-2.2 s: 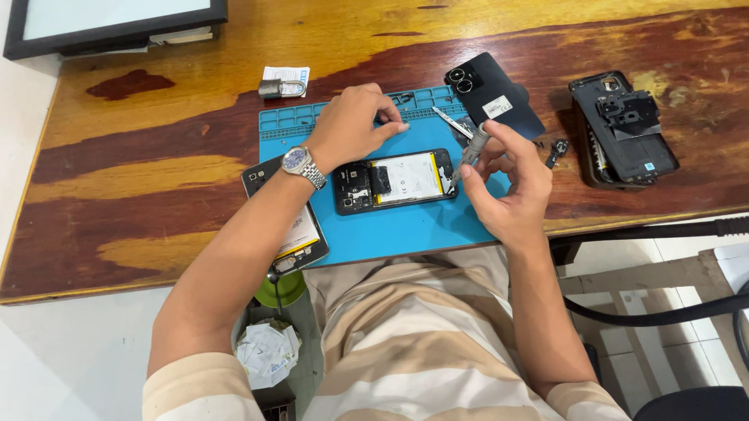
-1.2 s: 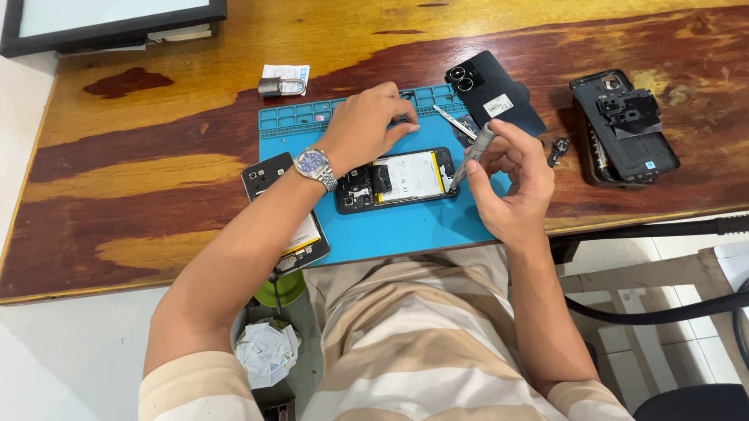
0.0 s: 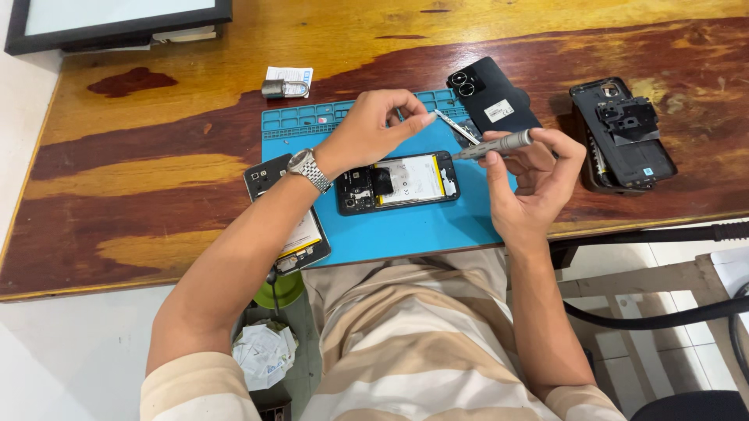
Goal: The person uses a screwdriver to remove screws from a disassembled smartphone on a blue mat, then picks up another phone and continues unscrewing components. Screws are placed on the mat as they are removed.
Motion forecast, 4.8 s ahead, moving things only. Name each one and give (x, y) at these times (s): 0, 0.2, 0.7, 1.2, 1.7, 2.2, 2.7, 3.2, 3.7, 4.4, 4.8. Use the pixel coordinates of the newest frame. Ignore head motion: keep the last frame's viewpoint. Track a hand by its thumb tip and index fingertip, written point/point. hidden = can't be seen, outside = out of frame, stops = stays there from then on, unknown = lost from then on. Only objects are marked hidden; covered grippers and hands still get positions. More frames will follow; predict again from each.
silver precision screwdriver: (491, 146) (506, 151) (474, 134) (493, 129) (486, 135) (438, 163) (448, 161) (495, 154) (493, 165) stops
opened black smartphone with black tape on its white battery: (398, 182) (398, 182) (398, 182) (411, 173) (444, 187) (438, 187) (431, 192) stops
left hand: (430, 122)/(422, 124) (426, 122)/(415, 124) (415, 126)/(403, 121) (414, 119)/(402, 121) (429, 139)/(424, 147) (433, 132)/(416, 134) (426, 117)/(422, 119) (439, 143)/(417, 152) (441, 144)/(419, 165) stops
right hand: (489, 154)/(532, 139) (501, 155)/(532, 141) (435, 187)/(451, 147) (440, 179)/(467, 138) (441, 171)/(466, 156) (425, 203)/(426, 184) (431, 194)/(431, 181) (475, 161)/(518, 133) (492, 164)/(533, 161) (484, 167)/(522, 162) (485, 164)/(522, 160)

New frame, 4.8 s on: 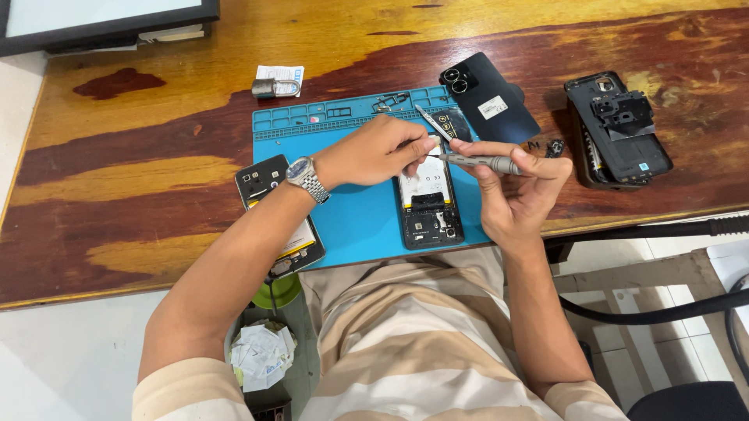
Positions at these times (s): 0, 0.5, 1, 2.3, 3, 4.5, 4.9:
silver precision screwdriver: (482, 163) (522, 164) (509, 164) (527, 167) (515, 162) (485, 182) (482, 185)
left hand: (434, 143)/(413, 165) (438, 218)/(441, 183) (446, 207)/(439, 193) (448, 173)/(446, 169) (449, 151)/(442, 164) (446, 212)/(451, 210) (444, 214)/(448, 213)
right hand: (480, 162)/(517, 157) (517, 155)/(564, 150) (513, 156)/(553, 148) (541, 153)/(580, 156) (521, 151)/(570, 162) (470, 179)/(505, 160) (463, 189)/(494, 171)

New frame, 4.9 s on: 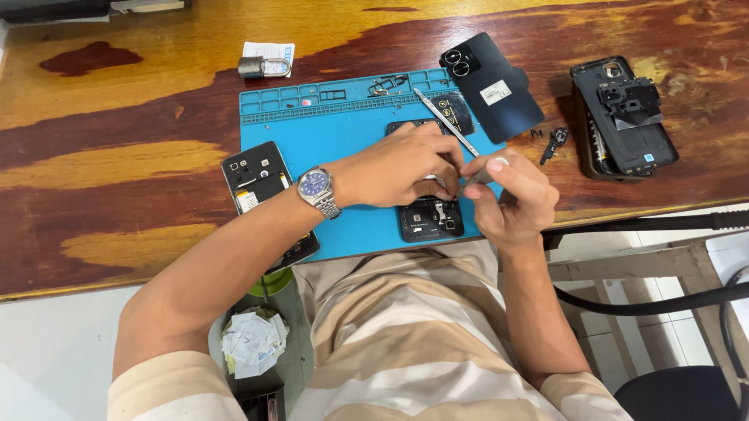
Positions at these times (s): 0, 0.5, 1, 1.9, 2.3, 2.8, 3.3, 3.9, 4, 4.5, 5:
silver precision screwdriver: (482, 175) (464, 183) (464, 193) (474, 182) (475, 182) (478, 183) (473, 185) (502, 160) stops
left hand: (441, 203)/(445, 203) (438, 202)/(441, 192) (435, 202)/(438, 202) (392, 111)/(388, 104) (393, 116)/(389, 111) (390, 118)/(388, 95) (384, 113)/(389, 97) (385, 82)/(374, 83) (392, 78)/(376, 78) (378, 85)/(375, 86) (389, 99)/(394, 92)
right hand: (462, 179)/(496, 161) (459, 192)/(474, 168) (459, 199)/(474, 183) (464, 200)/(491, 164) (465, 202)/(495, 169) (470, 196)/(499, 164) (460, 197)/(488, 170) (488, 171)/(537, 136) (487, 171)/(539, 136) (492, 164)/(545, 136) (487, 167)/(538, 139)

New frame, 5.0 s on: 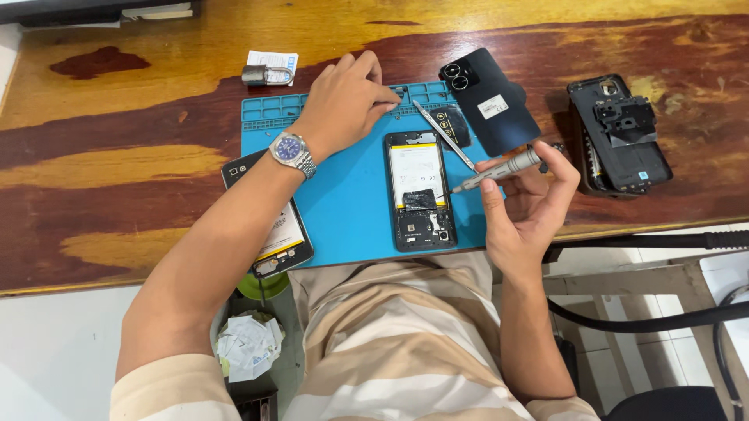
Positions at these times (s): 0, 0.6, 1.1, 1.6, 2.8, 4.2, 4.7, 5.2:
silver precision screwdriver: (497, 171) (494, 172) (494, 176) (489, 176) (484, 177) (502, 180) (472, 202) (488, 180)
left hand: (390, 109)/(396, 102) (394, 82)/(384, 86) (432, 140)/(414, 154) (435, 142)/(416, 157) (433, 144)/(415, 160) (422, 199)/(425, 190) (427, 153)/(416, 150) (422, 152)/(406, 170)
right hand: (484, 179)/(535, 153) (482, 179)/(533, 152) (500, 182)/(546, 183) (496, 184)/(540, 190) (488, 185)/(531, 189) (513, 179)/(552, 177) (476, 203)/(516, 185) (499, 184)/(540, 186)

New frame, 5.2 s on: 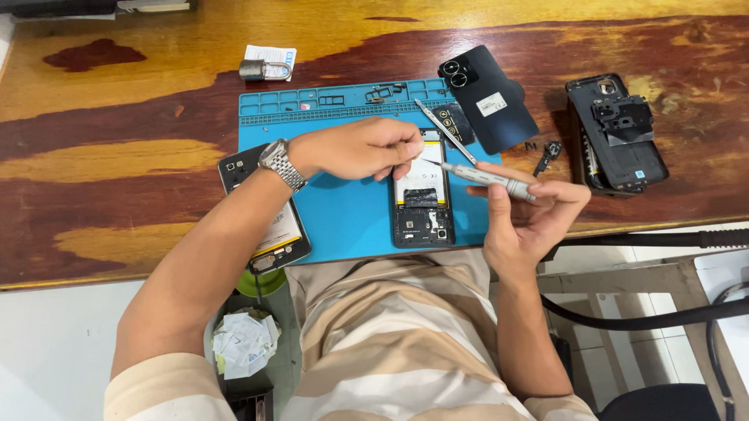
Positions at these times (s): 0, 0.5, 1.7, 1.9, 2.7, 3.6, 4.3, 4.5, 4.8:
silver precision screwdriver: (486, 178) (479, 178) (491, 178) (498, 176) (461, 187) (422, 193) (427, 184) (426, 188) (421, 193)
left hand: (421, 149)/(404, 167) (424, 149)/(404, 164) (427, 171)/(421, 173) (428, 205)/(425, 198) (411, 216)/(412, 207) (391, 110)/(385, 110) (403, 110)/(405, 106) (401, 123)/(400, 113) (398, 126)/(396, 117)
right hand: (497, 182)/(538, 185) (486, 184)/(528, 190) (500, 178)/(542, 180) (503, 173)/(551, 160) (463, 189)/(501, 171) (415, 208)/(431, 181) (418, 203)/(439, 159) (421, 208)/(440, 173) (416, 217)/(436, 177)

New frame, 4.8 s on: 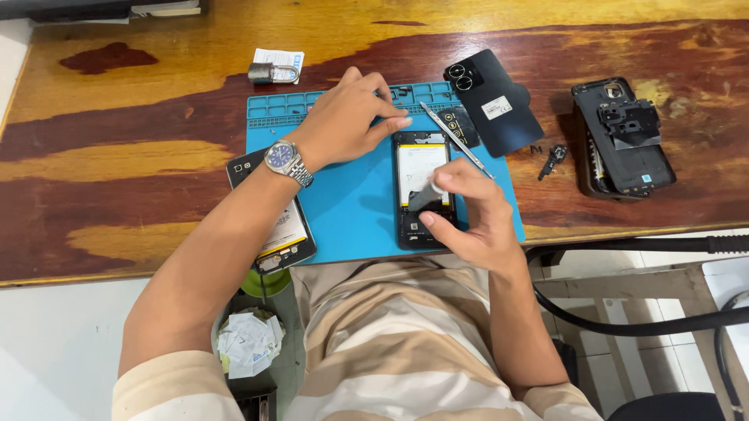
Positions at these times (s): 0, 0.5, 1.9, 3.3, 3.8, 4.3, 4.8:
silver precision screwdriver: (426, 195) (430, 186) (445, 186) (492, 156) stops
left hand: (403, 128)/(401, 120) (389, 128)/(396, 121) (396, 117)/(385, 113) (433, 123)/(422, 137) stops
right hand: (421, 219)/(441, 180) (426, 205)/(448, 172) (436, 202)/(470, 168) (495, 160)/(544, 168) (493, 159)/(541, 172) (491, 161)/(541, 167) (492, 160)/(538, 173)

